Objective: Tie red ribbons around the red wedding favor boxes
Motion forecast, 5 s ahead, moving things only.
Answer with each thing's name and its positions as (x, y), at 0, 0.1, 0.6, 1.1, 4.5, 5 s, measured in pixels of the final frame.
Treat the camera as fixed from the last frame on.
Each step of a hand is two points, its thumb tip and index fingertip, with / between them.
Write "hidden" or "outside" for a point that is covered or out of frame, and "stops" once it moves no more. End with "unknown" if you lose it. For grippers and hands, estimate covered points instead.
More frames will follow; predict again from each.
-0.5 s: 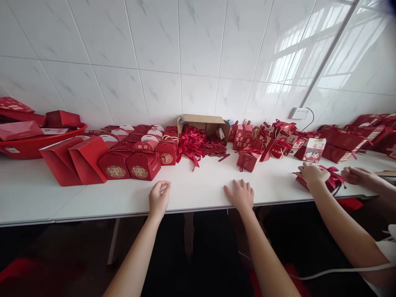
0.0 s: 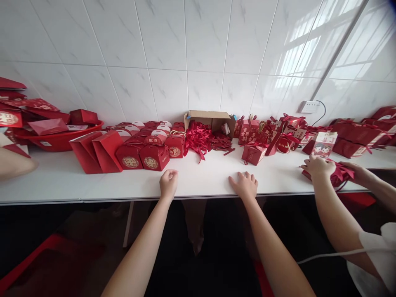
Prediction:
red gift box with gold emblem and cord handles: (155, 156) (155, 156) (155, 156) (155, 155) (180, 166) (180, 166)
left hand: (177, 170)/(175, 167) (177, 170)/(175, 167) (174, 173)/(173, 172) (160, 157)/(148, 151) unknown
right hand: (231, 177)/(238, 174) (231, 177)/(238, 174) (231, 177)/(238, 174) (231, 179)/(238, 174) (217, 131)/(216, 135) (221, 127)/(224, 126)

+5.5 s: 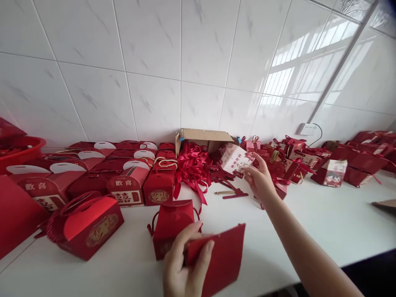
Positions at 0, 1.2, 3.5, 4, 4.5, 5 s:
plain red tapered favor box: (220, 260) outside hidden hidden outside outside
white printed wedding card flap: (237, 160) (230, 269) hidden hidden outside outside
gold handle strap: (224, 192) (224, 192) (221, 190) (244, 253) (242, 287) (231, 285)
left hand: (207, 242)/(199, 231) (207, 270)/(207, 242) unknown
right hand: (244, 167)/(249, 156) (238, 278)/(246, 224) (218, 187)/(217, 188) (248, 254)/(247, 274) outside (243, 277)/outside

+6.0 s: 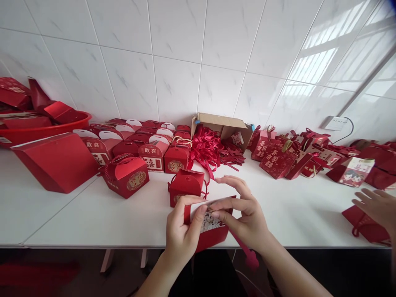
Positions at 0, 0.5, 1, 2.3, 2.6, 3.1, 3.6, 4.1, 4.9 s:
plain red tapered favor box: (210, 231) (210, 233) (211, 223) (212, 278) (209, 276) (220, 261) (216, 263) (202, 277) (199, 268)
white printed wedding card flap: (209, 217) (209, 219) (212, 213) (225, 277) (224, 275) (227, 268) (225, 266) (222, 272) (213, 261)
gold handle strap: (212, 213) (210, 212) (222, 200) hidden hidden hidden hidden hidden hidden
left hand: (202, 206)/(203, 204) (203, 206)/(203, 204) (218, 211)/(189, 186) (183, 235)/(209, 218) (193, 234)/(214, 221) (212, 254)/(218, 248) (211, 270)/(219, 260) (213, 276)/(214, 262) (201, 275)/(204, 242)
right hand: (213, 209)/(210, 209) (213, 207)/(212, 206) (215, 204)/(222, 206) (237, 290)/(240, 296) (235, 287)/(238, 293) (231, 283)/(234, 286) (232, 287)/(238, 288) (226, 280)/(229, 272) (220, 264)/(221, 262)

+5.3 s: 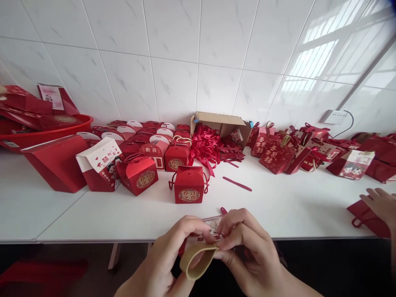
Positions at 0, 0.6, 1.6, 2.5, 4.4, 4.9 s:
plain red tapered favor box: (201, 237) (212, 231) (274, 163) (289, 158) stops
white printed wedding card flap: (209, 229) (212, 216) (279, 152) (291, 151) stops
gold handle strap: (198, 261) (207, 196) (284, 141) (298, 140) stops
red strap with flower-shaped tab: (247, 247) (247, 247) (247, 247) (228, 194) hidden hidden
left hand: (203, 258)/(205, 234) (204, 219)/(202, 199) (227, 231)/(237, 217) (228, 229)/(222, 198) unknown
right hand: (218, 249)/(221, 254) (216, 206)/(222, 203) (278, 160)/(283, 162) (245, 210)/(236, 193) (234, 132)/(236, 133) (241, 147)/(238, 148)

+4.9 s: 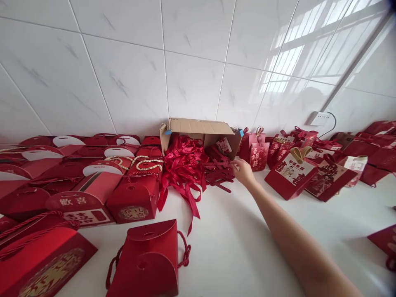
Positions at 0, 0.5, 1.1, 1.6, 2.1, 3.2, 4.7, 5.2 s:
red handle strap with metal pin: hidden (216, 170) (253, 247) outside outside hidden hidden hidden
dark red strap with decorative tab: hidden hidden (255, 265) outside outside hidden hidden hidden
right hand: (232, 165)/(229, 164) (212, 168)/(213, 163) (247, 226)/(246, 224) outside outside/(275, 286) unknown

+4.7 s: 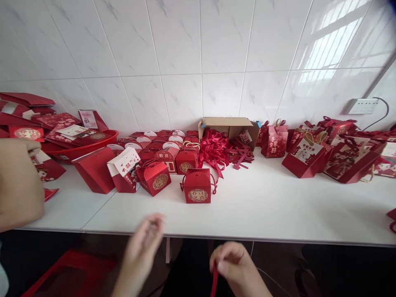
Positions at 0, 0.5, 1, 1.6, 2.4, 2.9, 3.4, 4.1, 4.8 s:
red handle strap with metal pin: (215, 279) (223, 239) (225, 261) (211, 228) (207, 226) (213, 224) (193, 234) (204, 253) (203, 272)
red favor box with white cartoon couple flap: (125, 171) (125, 169) (147, 208) (212, 222) (215, 231) (224, 230) (208, 243) (220, 233) (220, 233)
left hand: (174, 232)/(176, 235) (125, 161)/(99, 152) (146, 215)/(62, 216) (202, 217)/(205, 218) (219, 235)/(197, 216) (193, 233)/(191, 241) (185, 221)/(178, 215) (209, 245)/(220, 237) (202, 260)/(219, 260)
right hand: (218, 261)/(221, 257) (238, 216)/(238, 212) (235, 248)/(240, 248) (217, 226)/(216, 223) (217, 220)/(227, 214) (237, 218)/(248, 220) (220, 260)/(233, 258) (224, 252)/(236, 253) (222, 257)/(234, 263)

